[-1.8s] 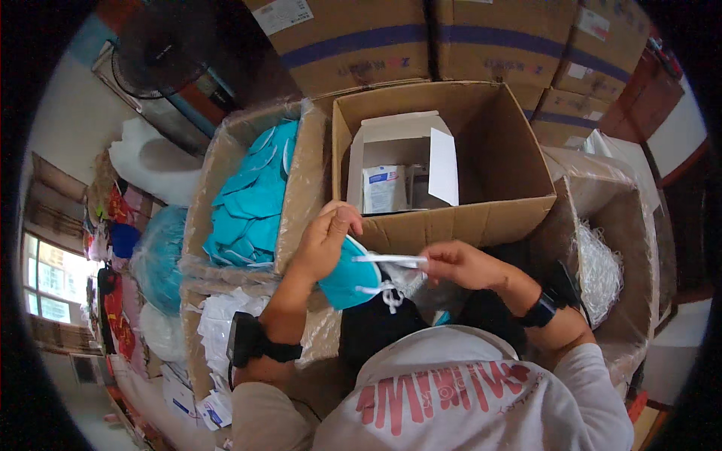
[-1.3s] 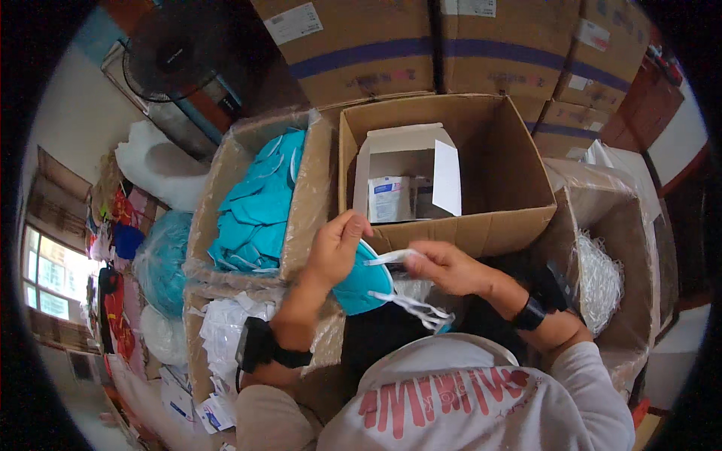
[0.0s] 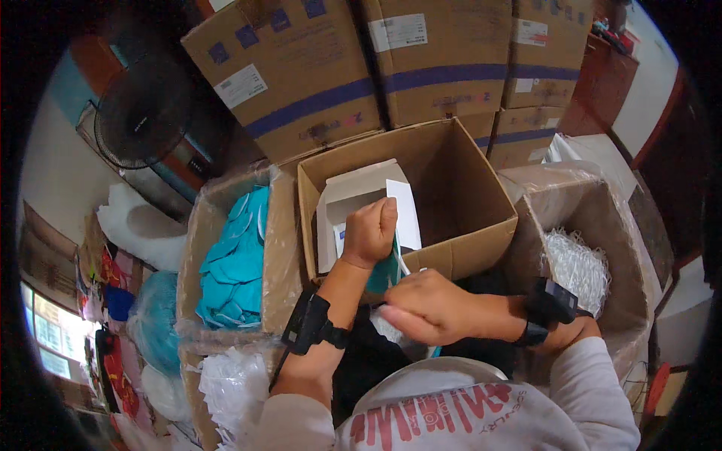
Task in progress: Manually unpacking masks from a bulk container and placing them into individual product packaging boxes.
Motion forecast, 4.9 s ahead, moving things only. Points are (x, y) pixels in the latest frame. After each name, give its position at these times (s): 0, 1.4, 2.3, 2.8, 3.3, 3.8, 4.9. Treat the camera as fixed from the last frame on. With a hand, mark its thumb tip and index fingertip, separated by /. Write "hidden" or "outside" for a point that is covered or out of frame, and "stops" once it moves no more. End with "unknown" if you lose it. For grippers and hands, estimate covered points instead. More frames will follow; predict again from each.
bunch of teal masks: (385, 271) (437, 364) (365, 284) (281, 248) (221, 254) hidden hidden
white elastic straps: (402, 266) (419, 169) (371, 255) (380, 370) hidden hidden hidden
left hand: (393, 201)/(392, 213) (412, 296)/(411, 302) (340, 248)/(348, 256) (254, 233)/(266, 237) (185, 261)/(202, 266) (361, 257)/(363, 247) (328, 270)/(324, 262)
right hand: (388, 318)/(407, 315) (456, 128)/(448, 136) (372, 259)/(380, 257) (399, 334)/(402, 333) (594, 259)/(598, 258) (381, 250)/(377, 248) (359, 242)/(364, 237)

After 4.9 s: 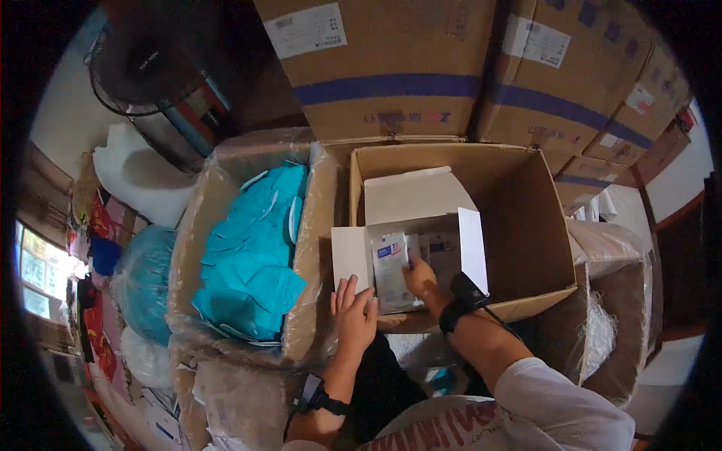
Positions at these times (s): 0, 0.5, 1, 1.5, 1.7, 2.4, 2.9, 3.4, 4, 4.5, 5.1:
white printed mask pouches: (395, 268) (447, 307) (472, 399) (456, 440) (450, 434) (443, 429) (431, 416) outside (424, 444) (434, 440) (289, 391)
teal folded mask: hidden hidden hidden hidden hidden (444, 387) (474, 352) (481, 439) (461, 436) (463, 427) (523, 171)
teal folded mask: hidden hidden hidden hidden hidden hidden (499, 340) (489, 438) (470, 437) (472, 426) (552, 290)
left hand: (375, 303)/(371, 291) (420, 284)/(420, 271) (474, 369)/(469, 357) (464, 381)/(460, 382) (451, 363)/(450, 366) (388, 357)/(392, 350) (371, 378)/(374, 362) (382, 405)/(385, 390) (371, 369)/(378, 357) (398, 374)/(402, 366) (231, 367)/(230, 356)
right hand: (407, 265)/(412, 258) (480, 315)/(476, 298) (494, 364)/(493, 355) (480, 396)/(477, 388) (479, 398)/(475, 390) (487, 402)/(487, 382) (528, 343)/(518, 328) (456, 420)/(452, 406) (441, 418)/(427, 407) (435, 400)/(432, 388) (564, 243)/(546, 234)

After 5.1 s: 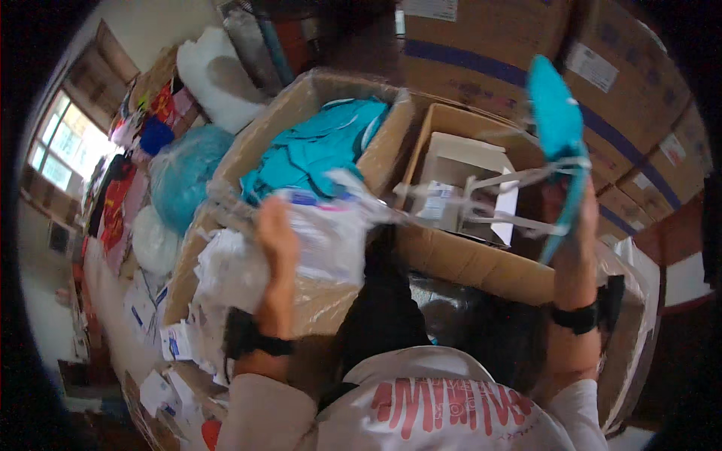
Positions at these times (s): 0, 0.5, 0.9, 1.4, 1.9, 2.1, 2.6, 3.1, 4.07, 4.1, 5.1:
white printed mask pouches: (325, 235) (262, 267) (246, 270) stops
teal folded mask: (553, 107) (501, 179) (498, 212) (453, 220) (442, 235) (453, 240) (472, 244) (478, 258) (468, 267) (466, 268) (460, 268)
teal folded mask: (567, 206) (526, 240) (519, 270) (492, 283) (536, 274) (543, 244) (513, 245) (488, 252) (475, 262) (473, 263) (465, 267)
white elastic straps: (485, 201) (490, 236) (480, 293) (461, 304) hidden hidden hidden hidden hidden hidden hidden
left hand: (276, 205)/(278, 200) (286, 294)/(283, 288) (302, 285)/(301, 279) (342, 254)/(349, 247) (432, 219)/(429, 213) (446, 236)/(439, 222) (472, 262)/(478, 241) (454, 238)/(461, 227) (464, 253)/(462, 243) (464, 254)/(463, 244) (489, 223)/(473, 224)
right hand: (578, 165)/(565, 158) (538, 196)/(529, 195) (535, 226)/(528, 231) (500, 236)/(493, 243) (565, 256)/(555, 250) (567, 245)/(567, 234) (483, 252)/(489, 228) (522, 245)/(529, 231) (491, 268)/(494, 260) (489, 269)/(491, 263) (469, 280)/(460, 273)

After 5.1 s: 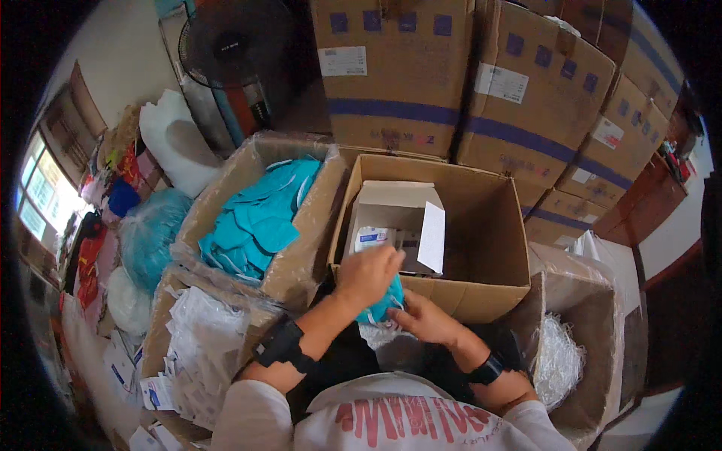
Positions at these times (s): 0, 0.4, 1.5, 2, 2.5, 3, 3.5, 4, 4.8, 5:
teal folded mask: (381, 301) (332, 261) (344, 367) (295, 344) (337, 261) (325, 216) (272, 222) (344, 346) (323, 359) (326, 357)
teal folded mask: (386, 299) (337, 258) (349, 368) (298, 346) (342, 263) (331, 218) (277, 222) (349, 348) (333, 336) (329, 333)
white elastic straps: hidden (379, 270) (389, 335) (324, 318) (341, 288) (346, 280) (330, 271) (352, 314) (381, 364) (388, 364)
left hand: (400, 257)/(388, 261) (334, 203)/(331, 215) (393, 350)/(380, 343) (333, 321)/(334, 328) (332, 174)/(343, 198) (309, 133)/(327, 151) (286, 159)/(284, 170) (362, 289)/(383, 289) (369, 375)/(360, 362) (373, 374)/(364, 362)
right hand: (392, 310)/(385, 305) (417, 289)/(407, 300) (395, 354)/(400, 350) (493, 343)/(492, 351) (399, 247)/(379, 262) (368, 299)/(344, 324) (377, 305)/(378, 323) (387, 298)/(388, 309) (420, 379)/(423, 393) (432, 381)/(434, 396)

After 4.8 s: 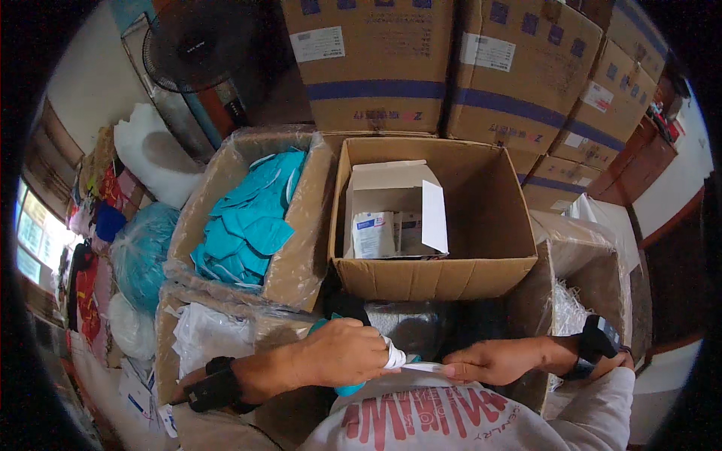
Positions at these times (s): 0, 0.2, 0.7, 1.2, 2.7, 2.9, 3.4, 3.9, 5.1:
teal folded mask: (342, 366) (345, 364) (328, 330) (354, 320) (340, 257) (359, 261) (361, 271) (300, 233) hidden
teal folded mask: (347, 340) (343, 337) (332, 331) (358, 320) (352, 264) (369, 263) (369, 274) (308, 237) hidden
white elastic straps: (404, 362) (411, 361) (376, 314) (388, 305) (348, 273) (380, 301) (379, 262) (363, 368) hidden
left hand: (393, 375)/(380, 362) (398, 375)/(386, 363) (372, 316)/(370, 287) (398, 277)/(384, 281) (296, 190)/(318, 211) (313, 203)/(335, 217) (328, 224)/(348, 233) (256, 216)/(272, 218) (368, 248)/(367, 234)
right hand: (448, 372)/(451, 383) (461, 372)/(462, 384) (472, 316)/(467, 326) (426, 307)/(419, 313) (414, 213)/(388, 226) (387, 248)/(367, 256) (386, 279)/(379, 260) (400, 406)/(398, 393) (382, 240)/(387, 243)

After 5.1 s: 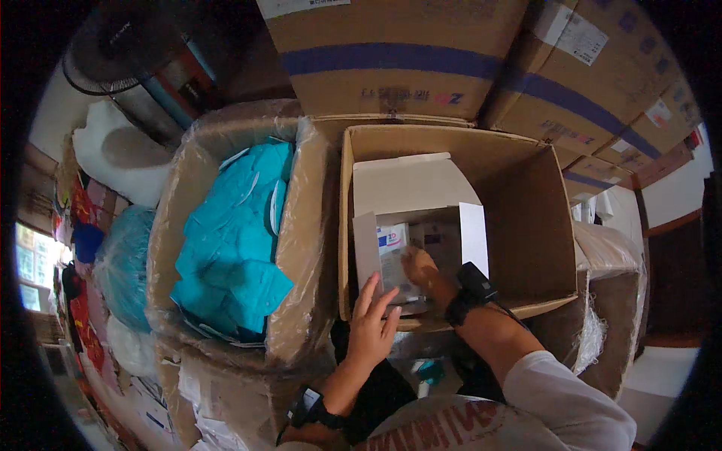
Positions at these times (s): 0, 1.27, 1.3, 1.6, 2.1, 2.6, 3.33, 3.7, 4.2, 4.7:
white printed mask pouches: (395, 257) (379, 262) (380, 261) (383, 263) (436, 271) (474, 389) (434, 435) (427, 445) (435, 444) (414, 444)
left hand: (396, 309)/(394, 290) (362, 309)/(362, 290) (362, 308)/(362, 290) (359, 309)/(358, 290) (363, 299)/(350, 275) (447, 364)/(436, 345) (436, 392)/(434, 367) (431, 395)/(430, 376) (431, 393)/(425, 376) (426, 391)/(421, 385)
right hand: (400, 258)/(404, 257) (388, 264)/(392, 247) (388, 264)/(392, 248) (388, 268)/(394, 259) (471, 257)/(470, 255) (504, 375)/(522, 319) (467, 392)/(466, 376) (471, 396)/(467, 373) (452, 390)/(453, 374) (441, 408)/(445, 390)

